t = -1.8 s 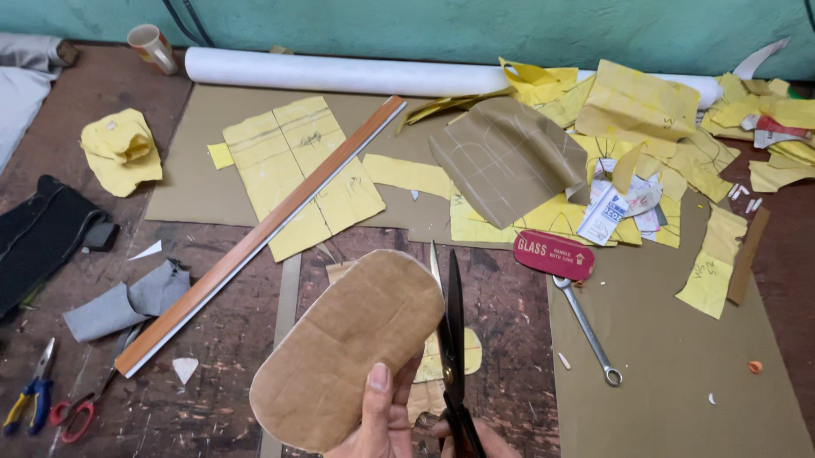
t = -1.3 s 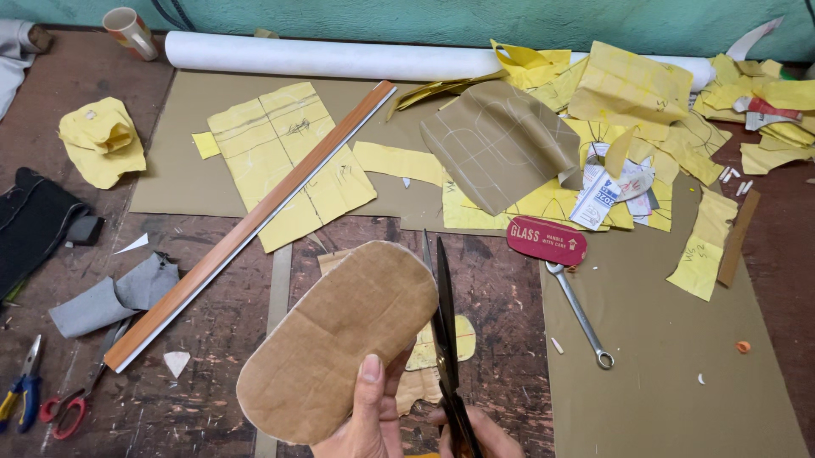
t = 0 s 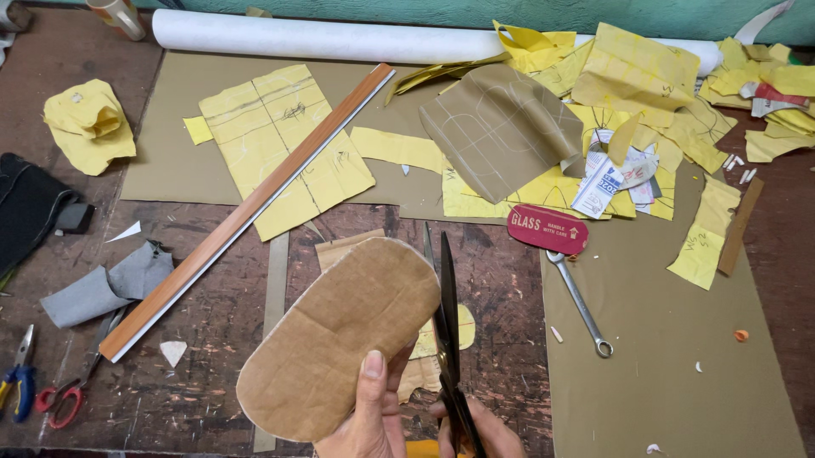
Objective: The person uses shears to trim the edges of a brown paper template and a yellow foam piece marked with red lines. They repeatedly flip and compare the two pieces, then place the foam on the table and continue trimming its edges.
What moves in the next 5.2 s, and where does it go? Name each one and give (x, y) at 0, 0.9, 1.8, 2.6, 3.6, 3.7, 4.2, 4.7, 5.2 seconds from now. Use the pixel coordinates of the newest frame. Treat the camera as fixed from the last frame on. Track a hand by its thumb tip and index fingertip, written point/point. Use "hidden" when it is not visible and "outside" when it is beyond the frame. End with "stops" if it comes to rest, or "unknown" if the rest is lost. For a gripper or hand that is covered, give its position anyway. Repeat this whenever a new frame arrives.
brown oval paper template: (339, 338) (331, 343) (331, 336) (334, 340) (331, 342) (330, 342) (336, 343) (351, 371) (293, 375)
large black shears: (448, 369) (461, 378) (470, 374) (468, 382) (470, 382) (470, 380) (482, 354) (490, 255) (453, 386)
left hand: (375, 356)/(329, 315) (365, 358)/(319, 320) (360, 352)/(321, 317) (360, 358)/(317, 319) (357, 360)/(315, 320) (356, 359)/(319, 320) (361, 366)/(316, 322) (416, 377)/(414, 350) (366, 360)/(345, 330)
right hand: (474, 399)/(437, 414) (492, 406)/(456, 418) (505, 407)/(474, 416) (499, 413)/(470, 423) (498, 429)/(475, 420) (494, 444)/(475, 420) (509, 423)/(472, 392) (436, 357)/(446, 328) outside/(439, 419)

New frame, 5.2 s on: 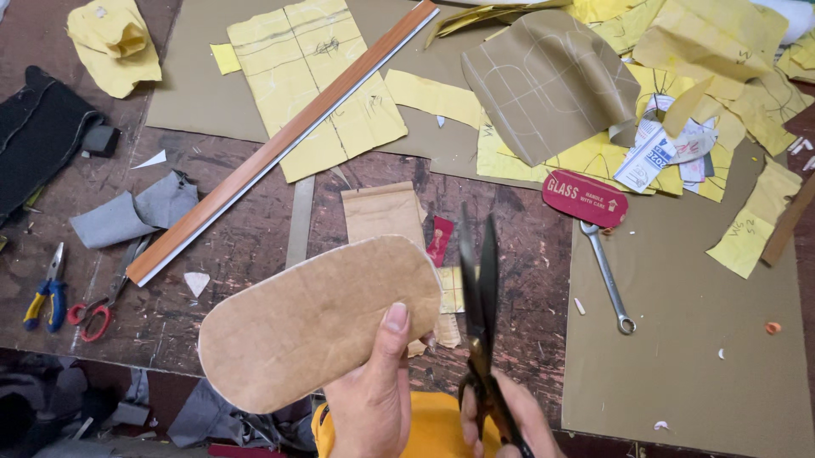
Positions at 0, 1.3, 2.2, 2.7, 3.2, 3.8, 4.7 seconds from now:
brown oval paper template: (320, 323) (314, 335) (315, 337) (314, 338) (319, 338) (323, 334) (332, 338)
large black shears: (480, 350) (460, 364) (463, 361) (467, 362) (470, 360) (475, 355) (493, 361)
left hand: (397, 317)/(375, 282) (398, 321)/(380, 294) (404, 323)/(393, 304) (403, 325)/(393, 305) (407, 327)/(394, 306) (408, 330)/(401, 309) (416, 341)/(398, 307)
right hand: (509, 441)/(459, 377) (473, 450)/(468, 421) (481, 452)/(465, 419) (487, 456)/(477, 424) (486, 441)/(472, 413) (514, 445)/(492, 421) (519, 457)/(513, 425)

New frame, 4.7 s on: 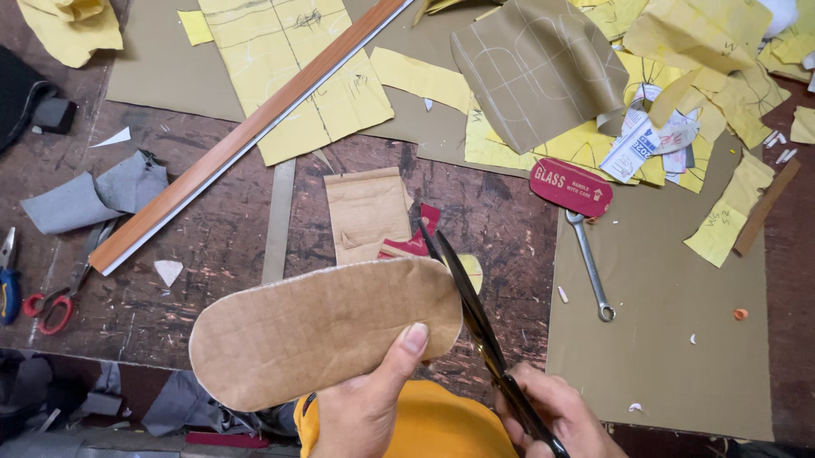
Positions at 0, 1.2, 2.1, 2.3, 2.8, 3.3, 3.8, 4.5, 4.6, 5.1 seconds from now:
brown oval paper template: (326, 331) (351, 343) (349, 341) (349, 341) (358, 337) (359, 334) (361, 333) (371, 333) stops
large black shears: (490, 350) (526, 360) (536, 363) (538, 361) (543, 364) (550, 363) (559, 354) (532, 373) stops
left hand: (415, 334)/(396, 297) (440, 355)/(409, 302) (428, 365)/(414, 328) (430, 367)/(417, 331) (434, 370)/(426, 336) (427, 377)/(423, 348) (422, 383)/(418, 346) (427, 387)/(421, 350) stops
right hand: (516, 448)/(508, 412) outside/(527, 435) (572, 448)/(557, 395) (576, 445)/(560, 386) (572, 457)/(558, 389) outside/(568, 428) outside/(568, 423) outside/(546, 410) outside/(546, 415) outside/(549, 439)

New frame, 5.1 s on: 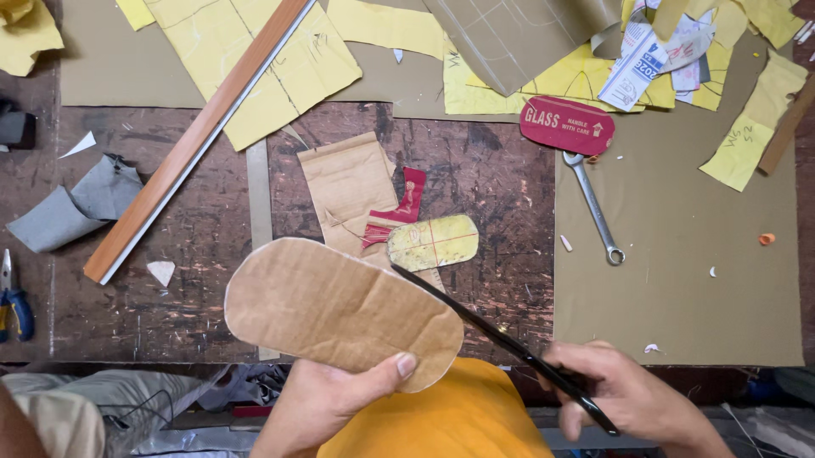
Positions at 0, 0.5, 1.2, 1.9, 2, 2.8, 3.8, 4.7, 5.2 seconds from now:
brown oval paper template: (344, 313) (325, 276) (282, 280) (340, 260) (369, 257) (400, 293) (432, 349) (411, 319) (439, 338)
large black shears: (507, 343) (531, 237) (512, 234) (503, 228) stops
yellow foam piece with red lines: (433, 242) (433, 242) (433, 242) (424, 244) (376, 266) (405, 301) (433, 355) (410, 325) (439, 340)
left hand: (404, 363)/(400, 321) (387, 303)/(403, 284) (350, 281)/(346, 257) (389, 309)/(379, 271) (414, 318)/(406, 278) (339, 283)/(326, 249) (399, 312)/(392, 287) (412, 321)/(384, 269) (434, 340)/(413, 281)
right hand: (561, 428)/(549, 390) (518, 283)/(541, 282) (481, 261)/(489, 233) (479, 251)/(473, 235) (453, 264)/(448, 245) (475, 288)/(465, 269) (437, 290)/(436, 287) (457, 250)/(452, 250) (449, 257)/(446, 256)

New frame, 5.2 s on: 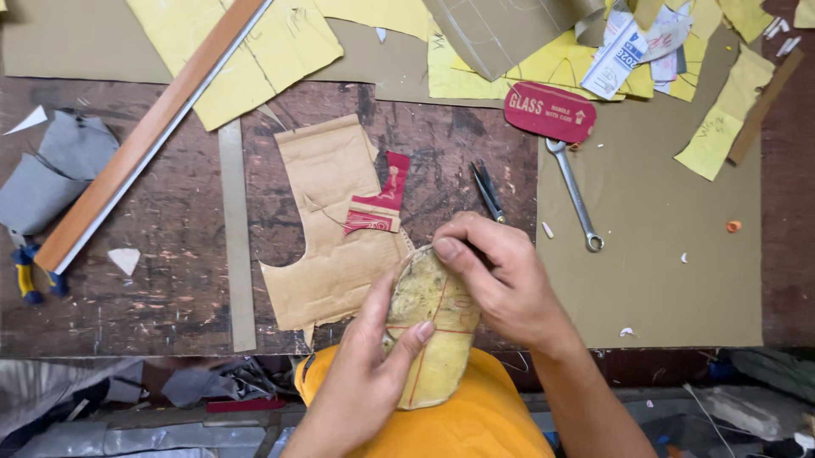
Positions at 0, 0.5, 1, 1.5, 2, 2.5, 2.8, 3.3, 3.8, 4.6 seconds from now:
brown oval paper template: (432, 326) (442, 291) (447, 290) (445, 296) (446, 285) (437, 284) (444, 291) (426, 298) (413, 278) (362, 265)
yellow foam piece with red lines: (432, 328) (443, 296) (446, 293) (444, 298) (444, 286) (438, 287) (444, 293) (427, 300) (415, 280) (417, 235)
left hand: (426, 328)/(403, 269) (411, 313)/(410, 274) (402, 306)/(407, 269) (394, 295)/(413, 258) (405, 322)/(407, 245) (419, 319)/(396, 243) (410, 319)/(387, 252) (387, 323)/(359, 258) (398, 311)/(344, 234) (319, 270)/(320, 239)
right hand: (443, 244)/(439, 243) (502, 224)/(488, 218) (516, 232)/(507, 214) (513, 234)/(510, 233) (525, 228)/(523, 225) (512, 230)/(513, 227) (543, 239)/(519, 233) (522, 285)/(516, 246) (501, 265)/(505, 226) (504, 249)/(506, 241)

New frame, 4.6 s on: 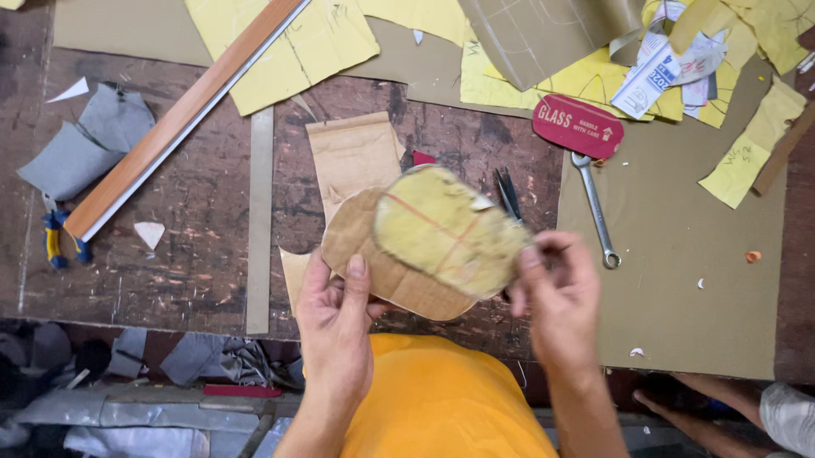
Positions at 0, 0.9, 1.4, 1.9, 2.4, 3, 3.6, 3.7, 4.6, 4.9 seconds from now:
brown oval paper template: (397, 257) (445, 301) (448, 304) (432, 288) (401, 252) (432, 257) (448, 254) (451, 256) (465, 266) (469, 264)
yellow foam piece with red lines: (451, 233) (447, 303) (448, 307) (432, 291) (402, 254) (432, 263) (448, 256) (451, 260) (466, 269) (468, 268)
left hand: (358, 258)/(357, 230) (419, 265)/(418, 234) (392, 250)/(414, 237) (378, 230)/(393, 231) (327, 213)/(347, 210) (403, 262)/(391, 213) (421, 270)/(396, 224) (422, 271)/(397, 225) (437, 286)/(421, 231) (441, 285)/(420, 228)
right hand: (534, 252)/(536, 244) (464, 246)/(477, 202) (452, 288)/(468, 222) (448, 273)/(454, 226) (468, 284)/(465, 268) (508, 271)/(501, 255) (494, 313)/(522, 229) (498, 313)/(526, 229) (516, 322)/(540, 237) (524, 327)/(545, 239)

